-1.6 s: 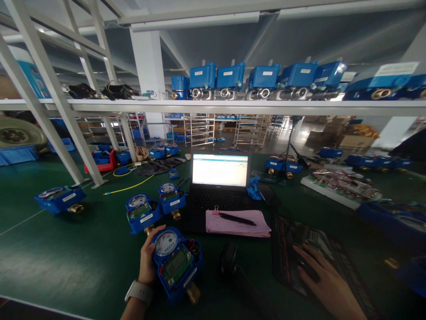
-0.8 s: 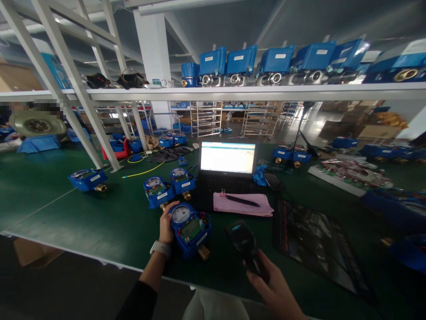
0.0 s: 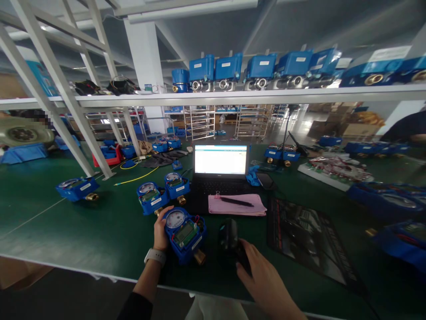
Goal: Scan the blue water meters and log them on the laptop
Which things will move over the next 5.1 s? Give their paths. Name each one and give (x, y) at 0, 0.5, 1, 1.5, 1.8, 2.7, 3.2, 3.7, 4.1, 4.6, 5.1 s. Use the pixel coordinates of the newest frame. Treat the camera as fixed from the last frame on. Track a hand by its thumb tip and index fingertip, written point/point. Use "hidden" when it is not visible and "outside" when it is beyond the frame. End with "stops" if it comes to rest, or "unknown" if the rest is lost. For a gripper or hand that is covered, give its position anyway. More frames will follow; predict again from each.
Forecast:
black computer mouse: (301, 236) (289, 230) (298, 232) (298, 232) (298, 232) (298, 233) (297, 235) (297, 235) (297, 235) stops
right hand: (240, 263)/(235, 242) (279, 232)/(282, 217) (293, 234)/(290, 222) (292, 233)/(288, 221) (292, 233)/(288, 222) (293, 233)/(289, 222) (291, 236)/(286, 224) (291, 236)/(285, 224) (291, 236)/(286, 224) (293, 234)/(288, 223) (293, 233)/(290, 222)

